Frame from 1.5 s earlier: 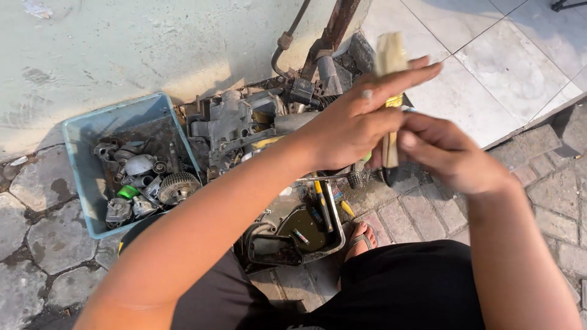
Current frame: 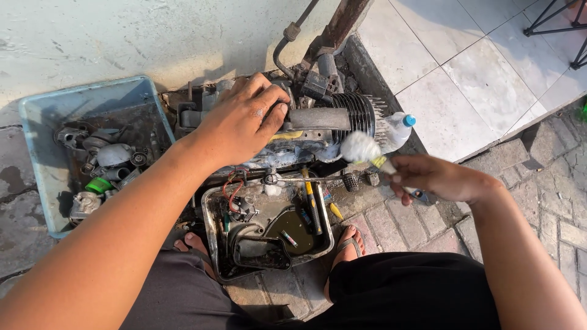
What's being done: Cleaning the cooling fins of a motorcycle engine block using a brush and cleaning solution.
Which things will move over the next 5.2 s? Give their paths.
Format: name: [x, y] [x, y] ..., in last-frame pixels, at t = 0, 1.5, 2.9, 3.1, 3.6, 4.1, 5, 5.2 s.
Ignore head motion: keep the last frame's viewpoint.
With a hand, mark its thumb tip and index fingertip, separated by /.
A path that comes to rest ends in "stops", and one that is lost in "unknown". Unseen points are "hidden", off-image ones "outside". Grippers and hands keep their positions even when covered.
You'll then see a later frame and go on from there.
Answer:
paintbrush with yellow band and black-tipped handle: [383, 165] [335, 180] [413, 113] [393, 113] [385, 112] [387, 119] [390, 124] [387, 135]
left hand: [283, 107]/[285, 107] [280, 107]/[283, 108] [278, 110]/[282, 109] [290, 130]/[261, 138] [293, 131]/[265, 129] stops
right hand: [396, 180]/[375, 177] [338, 189]/[334, 189] [427, 132]/[433, 116] [411, 137]/[413, 121] [387, 110]/[392, 106] [386, 115]/[380, 118] [393, 122]/[384, 130] [392, 132]/[384, 142]

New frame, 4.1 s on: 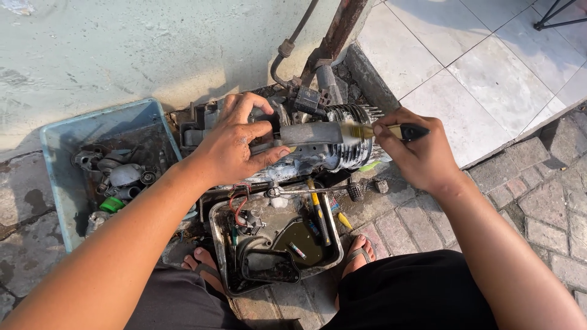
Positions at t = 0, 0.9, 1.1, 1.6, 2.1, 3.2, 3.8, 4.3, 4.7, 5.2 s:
paintbrush with yellow band and black-tipped handle: [381, 132] [385, 137] [383, 147] [377, 150] [352, 192] [351, 186] [372, 177] [346, 191] [351, 184] [348, 164]
right hand: [379, 128]/[373, 131] [387, 135]/[380, 143] [387, 144]/[380, 154] [377, 152]/[372, 153] [352, 206]/[354, 201] [346, 201]/[350, 195] [371, 192]/[373, 188] [362, 202]/[343, 196] [358, 204]/[346, 193] [348, 178]/[340, 173]

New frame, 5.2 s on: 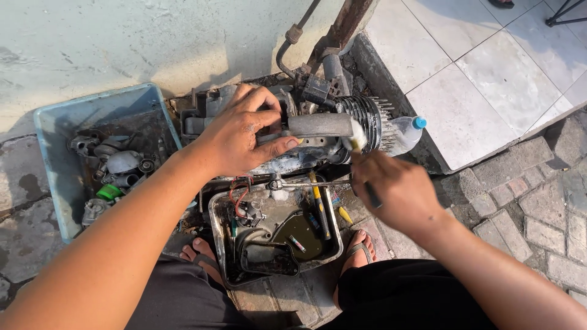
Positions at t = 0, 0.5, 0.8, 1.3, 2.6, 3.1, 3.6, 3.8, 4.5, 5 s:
paintbrush with yellow band and black-tipped handle: [360, 158] [351, 170] [315, 188] [283, 183] [294, 176] [285, 180] [262, 190] [265, 189] [289, 176] [276, 185]
left hand: [293, 144]/[267, 140] [291, 144]/[266, 140] [292, 146]/[264, 143] [290, 141]/[267, 145] [275, 146]/[252, 155] [277, 150]/[245, 153] [274, 150]/[243, 153] [272, 150]/[239, 150] [275, 150]/[246, 153] [275, 149]/[244, 154]
right hand: [360, 173]/[352, 167] [349, 187]/[342, 178] [319, 204]/[311, 200] [284, 206]/[281, 201] [298, 196]/[294, 189] [289, 201]/[291, 191] [262, 206]/[267, 200] [266, 204]/[268, 199] [295, 197]/[298, 191] [287, 206]/[285, 200]

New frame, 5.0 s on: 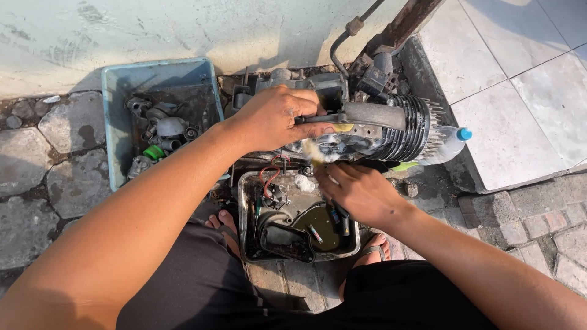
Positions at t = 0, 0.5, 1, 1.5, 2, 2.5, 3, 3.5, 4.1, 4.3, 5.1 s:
paintbrush with yellow band and black-tipped handle: [318, 167] [319, 164] [329, 156] [344, 164] [321, 165] [340, 170] [311, 171] [295, 172] [328, 166] [323, 163] [346, 162]
right hand: [326, 189]/[325, 183] [313, 163]/[310, 161] [336, 184]/[332, 170] [347, 188]/[344, 175] [329, 192]/[331, 185] [336, 193]/[337, 184] [319, 194]/[315, 181] [300, 190]/[300, 179] [339, 192]/[336, 187] [325, 182]/[322, 175] [342, 181]/[342, 172]

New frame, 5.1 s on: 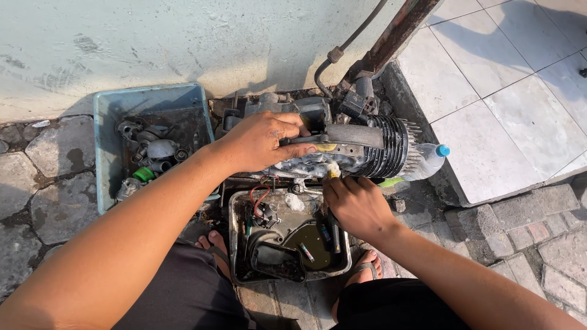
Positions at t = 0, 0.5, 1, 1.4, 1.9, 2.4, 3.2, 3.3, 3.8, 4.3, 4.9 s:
paintbrush with yellow band and black-tipped handle: [331, 179] [305, 189] [300, 187] [300, 180] [299, 182] [288, 179] [299, 184] [320, 183] [315, 178] [296, 187] [303, 182]
right hand: [328, 198]/[328, 189] [317, 210]/[310, 200] [302, 200]/[298, 189] [305, 201]/[300, 191] [298, 203]/[300, 194] [287, 198]/[292, 191] [311, 204]/[302, 193] [322, 204]/[321, 195] [319, 198]/[316, 189] [304, 208]/[298, 196] [307, 206]/[305, 196]

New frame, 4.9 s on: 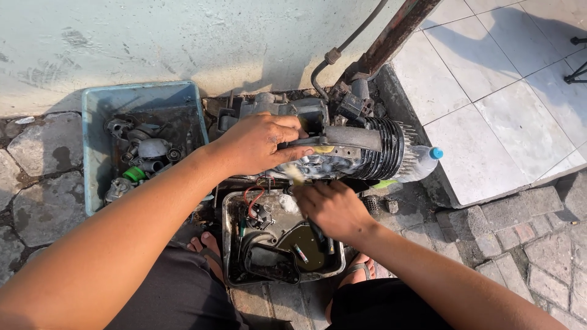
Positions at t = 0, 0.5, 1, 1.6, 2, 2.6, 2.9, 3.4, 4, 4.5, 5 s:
paintbrush with yellow band and black-tipped handle: [299, 183] [410, 151] [392, 193] [345, 197] [371, 179] [363, 180] [368, 189] [420, 182] [409, 191] [369, 200] [420, 185]
left hand: [307, 149]/[278, 152] [312, 150]/[287, 152] [313, 147]/[290, 149] [313, 149]/[290, 151] [311, 149]/[289, 151] [310, 149]/[291, 150] [311, 152]/[287, 149] [315, 146]/[284, 149] [317, 146]/[289, 151] stops
right hand: [302, 207]/[301, 198] [403, 155]/[392, 147] [389, 195]/[382, 196] [342, 216]/[345, 211] [366, 196]/[366, 188] [358, 199]/[363, 197] [363, 198]/[368, 192] [415, 188]/[418, 191] [402, 195]/[404, 197] [366, 208]/[369, 206] [410, 193]/[409, 188]

